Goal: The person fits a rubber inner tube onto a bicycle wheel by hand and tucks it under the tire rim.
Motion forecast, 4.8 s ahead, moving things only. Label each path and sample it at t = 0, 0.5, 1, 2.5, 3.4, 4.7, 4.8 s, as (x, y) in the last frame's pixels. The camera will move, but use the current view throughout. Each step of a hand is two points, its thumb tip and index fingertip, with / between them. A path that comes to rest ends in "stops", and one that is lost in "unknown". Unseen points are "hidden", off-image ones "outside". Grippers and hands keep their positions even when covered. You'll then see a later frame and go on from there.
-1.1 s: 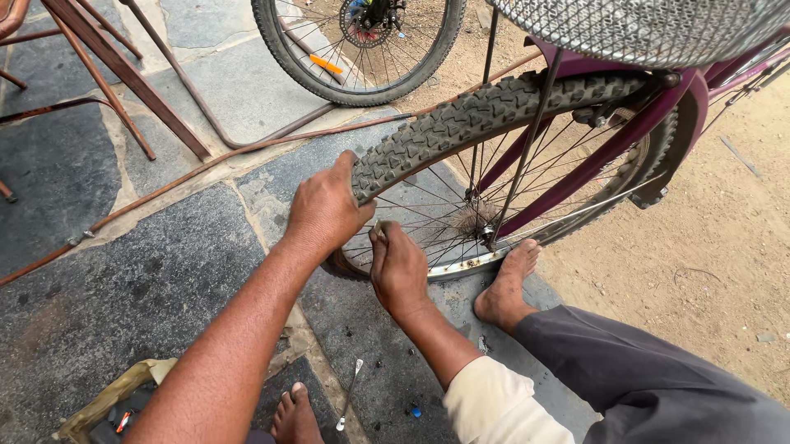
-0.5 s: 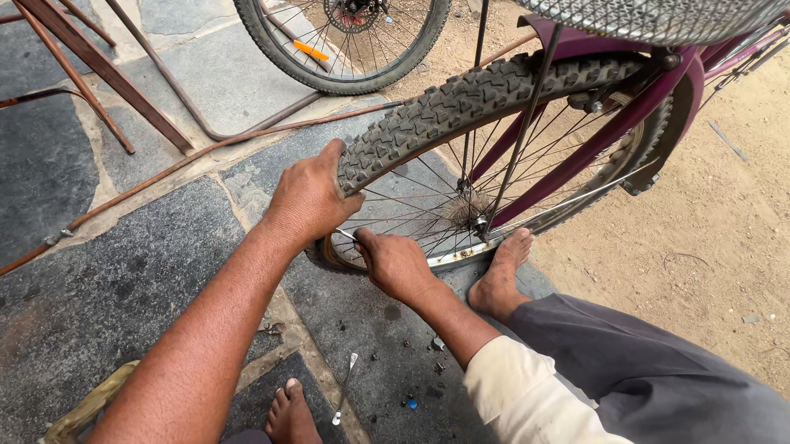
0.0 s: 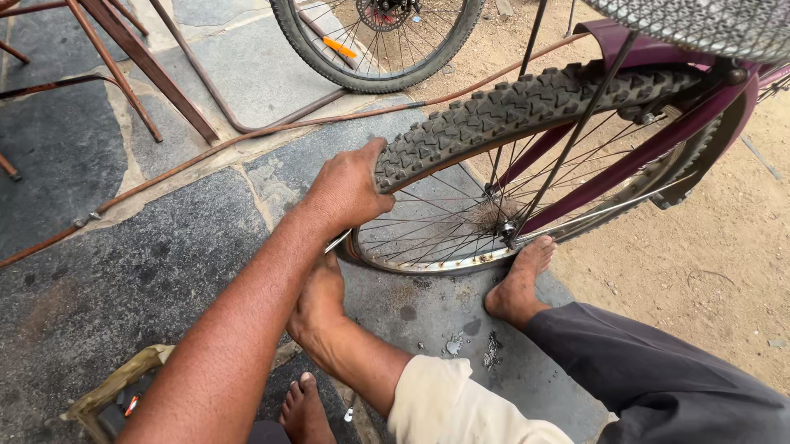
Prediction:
metal tire lever: (336, 242) (318, 250) (300, 259) hidden (496, 283) (394, 282) (387, 249)
left hand: (387, 206)/(383, 144) (378, 222)/(368, 155) (346, 243)/(348, 204) (360, 243)/(353, 208) (512, 174)/(499, 63) (401, 198)/(367, 171) (400, 198)/(359, 163)
right hand: (313, 249)/(306, 241) (294, 239)/(272, 247) (354, 260)/(371, 231) (260, 332)/(258, 337) (494, 244)/(498, 252) (400, 291)/(395, 289) (397, 265)/(396, 255)

